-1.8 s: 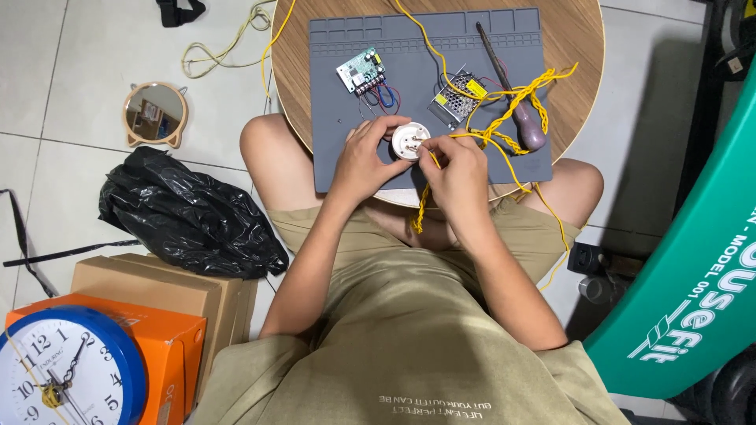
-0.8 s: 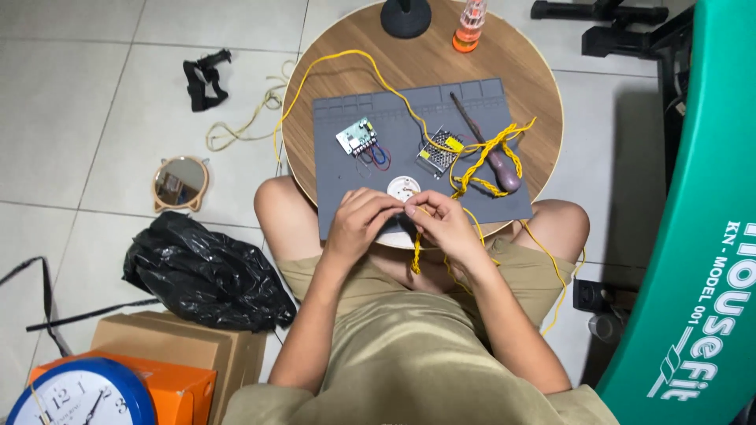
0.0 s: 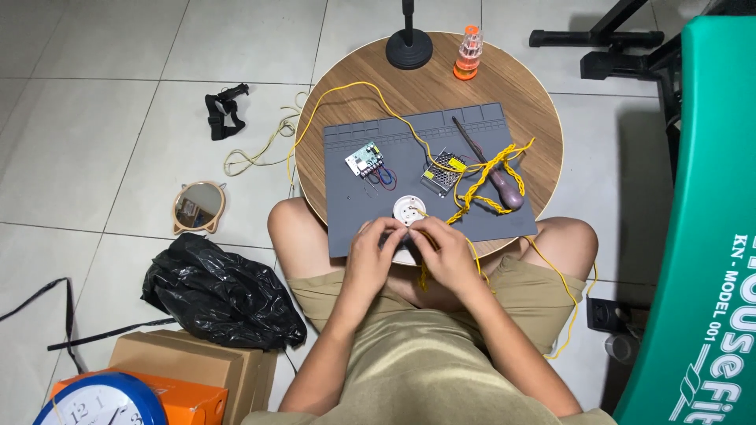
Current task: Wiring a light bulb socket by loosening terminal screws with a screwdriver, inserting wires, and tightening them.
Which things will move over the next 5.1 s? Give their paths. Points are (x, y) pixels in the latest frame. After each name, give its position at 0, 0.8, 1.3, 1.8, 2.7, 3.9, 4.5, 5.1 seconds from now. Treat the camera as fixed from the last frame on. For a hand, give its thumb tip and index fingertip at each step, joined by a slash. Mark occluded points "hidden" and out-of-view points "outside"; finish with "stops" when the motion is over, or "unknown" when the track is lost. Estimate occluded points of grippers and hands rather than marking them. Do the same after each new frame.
yellow wire: (475, 253) (476, 251) (466, 306) (460, 306) (422, 268) (428, 296) (427, 301) (425, 302)
left hand: (404, 234)/(403, 231) (407, 237)/(410, 237) (419, 241)/(418, 239) (416, 257)/(420, 250) (411, 244)/(410, 246) (421, 264)/(423, 260) (417, 251)/(420, 265) (383, 231)/(389, 261)
right hand: (412, 235)/(406, 232) (418, 240)/(410, 236) (427, 242)/(425, 246) (426, 251)/(423, 253) (423, 248)/(416, 245) (431, 267)/(428, 270) (430, 264)/(424, 258) (430, 263)/(424, 257)

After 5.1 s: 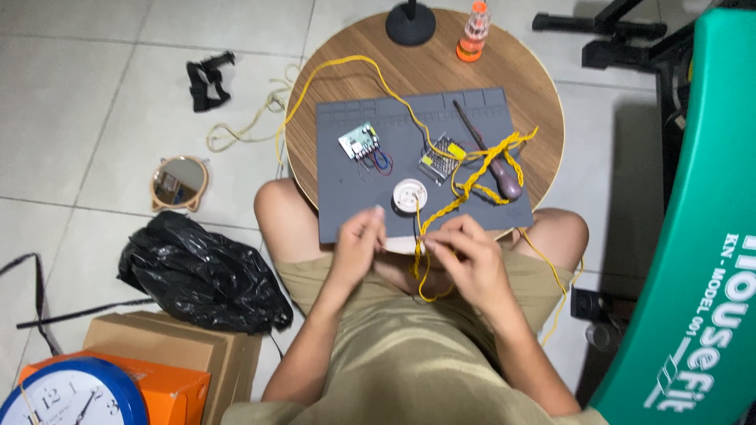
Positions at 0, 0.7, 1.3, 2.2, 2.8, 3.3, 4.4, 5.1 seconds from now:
yellow wire: (423, 286) (413, 278) (439, 283) (442, 281) (443, 281) (442, 281) (437, 283) (440, 288)
left hand: (381, 210)/(385, 242) (415, 216)/(409, 178) (415, 220)/(402, 189) (419, 222)/(402, 193) (421, 222)/(401, 194) (420, 222)/(401, 194) (418, 220)/(404, 181) (423, 222)/(409, 195)
right hand: (430, 245)/(425, 240) (416, 210)/(418, 207) (422, 212)/(423, 210) (424, 212)/(424, 211) (424, 214)/(426, 213) (424, 214)/(425, 213) (421, 218)/(426, 218) (423, 225)/(430, 223)

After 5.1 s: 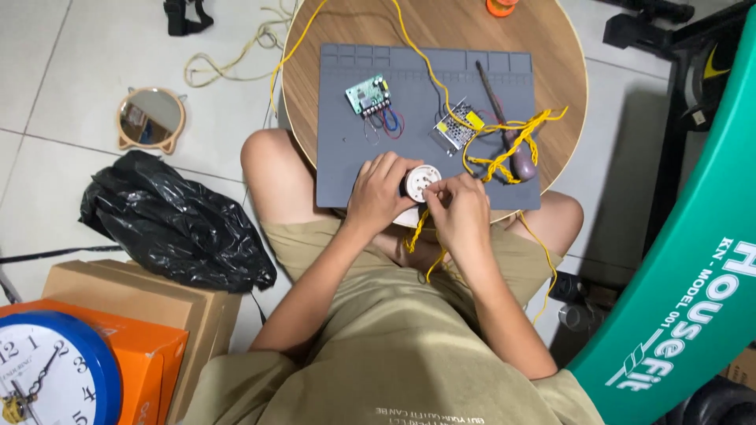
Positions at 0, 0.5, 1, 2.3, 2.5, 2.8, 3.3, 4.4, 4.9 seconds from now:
white light bulb socket: (422, 182) (420, 184) (420, 182) (446, 207) (444, 205) (443, 205) (444, 210) (438, 204) (436, 205)
yellow wire: (435, 264) (437, 266) (438, 260) (456, 253) (453, 252) (453, 253) (449, 256) (437, 249) (432, 241)
left hand: (427, 196)/(418, 165) (428, 196)/(417, 166) (428, 193)/(421, 161) (451, 213)/(455, 178) (449, 207)/(453, 176) (448, 206)/(452, 176) (446, 212)/(451, 182) (433, 195)/(444, 178) (430, 204)/(443, 181)
right hand: (425, 197)/(433, 196) (425, 196)/(431, 195) (425, 194)/(430, 191) (449, 210)/(452, 211) (447, 209)/(447, 209) (447, 209)/(447, 208) (447, 218)/(446, 215) (437, 215)/(438, 210) (438, 210)/(440, 209)

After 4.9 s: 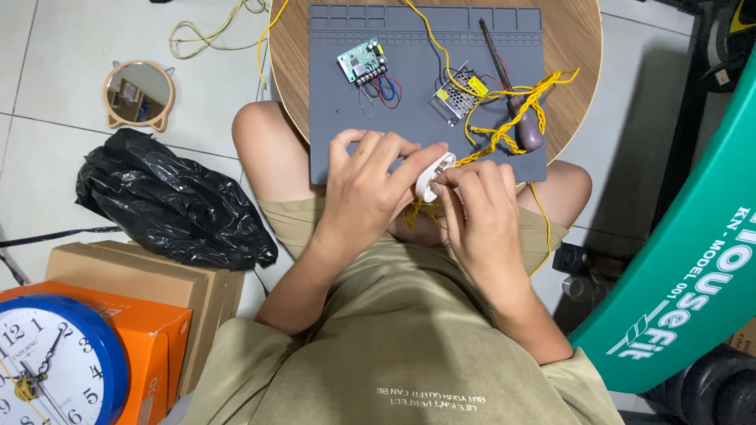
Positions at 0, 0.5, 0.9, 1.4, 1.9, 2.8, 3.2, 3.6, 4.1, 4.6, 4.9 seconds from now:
white light bulb socket: (433, 176) (431, 177) (431, 176) (431, 176) (431, 175) (412, 138) (412, 131) (429, 140) stops
yellow wire: (430, 215) (432, 220) (433, 223) (439, 228) (444, 224) (447, 194) (445, 218) (459, 269) (464, 275) (458, 226) (473, 275)
left hand: (428, 176)/(440, 150) (424, 179)/(439, 148) (425, 183)/(439, 149) (433, 185)/(438, 146) (430, 186)/(434, 146) (418, 156)/(411, 113) (411, 152)/(409, 103) (433, 218)/(447, 209) (434, 219)/(440, 215) (428, 219)/(426, 211) (442, 221)/(443, 216)
right hand: (436, 182)/(438, 180) (432, 183)/(437, 186) (434, 182)/(438, 184) (434, 182)/(436, 182) (436, 184)/(447, 181) (459, 158)/(460, 157) (462, 151)/(458, 149) (445, 204)/(437, 201) (439, 217)/(433, 214) (443, 221)/(436, 218) (446, 217)/(442, 218)

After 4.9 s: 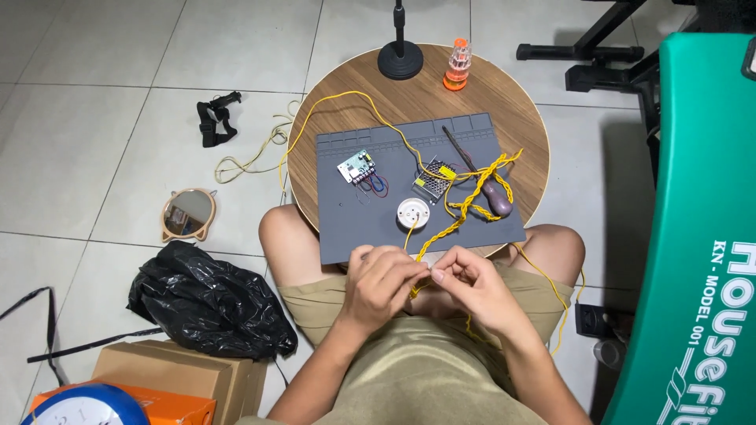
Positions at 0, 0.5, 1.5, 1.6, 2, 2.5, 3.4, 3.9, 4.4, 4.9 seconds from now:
white light bulb socket: (412, 214) (412, 214) (412, 214) (412, 214) (412, 214) (412, 214) (411, 225) (399, 234) (394, 253) (403, 263)
yellow wire: (468, 321) (452, 271) (450, 273) (431, 275) (424, 275) (437, 290) (477, 304) (444, 298) (440, 301) (434, 310)
left hand: (427, 272)/(427, 267) (422, 263)/(420, 263) (423, 266)/(421, 276) (422, 271)/(423, 287) (414, 271)/(422, 283) (425, 290)/(426, 299) (416, 240)/(407, 202) (409, 261)/(384, 199) (355, 261)/(412, 226) (381, 289)/(413, 228)
right hand: (438, 274)/(435, 275) (436, 270)/(432, 264) (435, 273)/(432, 269) (432, 274)/(424, 272) (431, 278)/(426, 276) (440, 292)/(439, 289) (473, 248)/(472, 240) (445, 275)/(445, 268) (439, 269)/(442, 260) (429, 263)/(432, 249)

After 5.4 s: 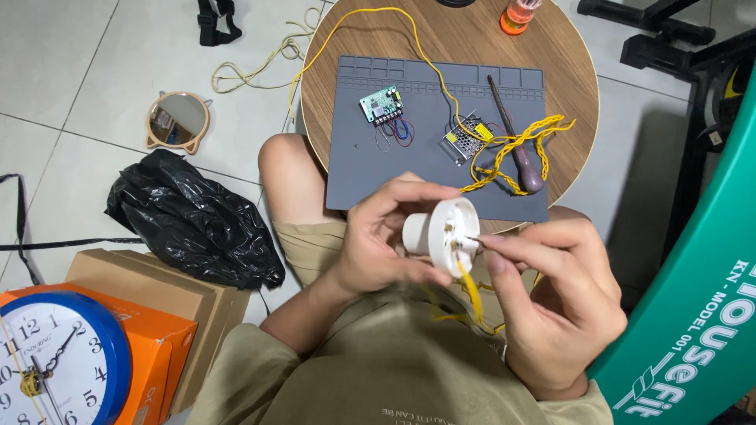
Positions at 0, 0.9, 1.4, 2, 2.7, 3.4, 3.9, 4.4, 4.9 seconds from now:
white light bulb socket: (445, 236) (443, 233) (435, 229) (440, 232) (436, 226) (436, 226) (437, 227) (436, 223) (427, 217)
yellow wire: (490, 327) (472, 262) (489, 254) (461, 249) (476, 281) (476, 284) (479, 283) (457, 263) (446, 242)
left hand: (446, 286)/(449, 194) (456, 268)/(405, 227) (449, 265)/(401, 223) (455, 272)/(414, 219) (448, 267)/(407, 206) (447, 264)/(405, 208) (449, 263)/(406, 213) (443, 254)/(400, 212) (437, 224)/(415, 203)
right hand: (485, 257)/(495, 242) (470, 273)/(488, 259) (511, 275)/(482, 248) (492, 267)/(461, 247) (492, 268)/(460, 247) (489, 265)/(455, 243) (481, 268)/(456, 244) (471, 267)/(453, 243) (458, 252)/(449, 235)

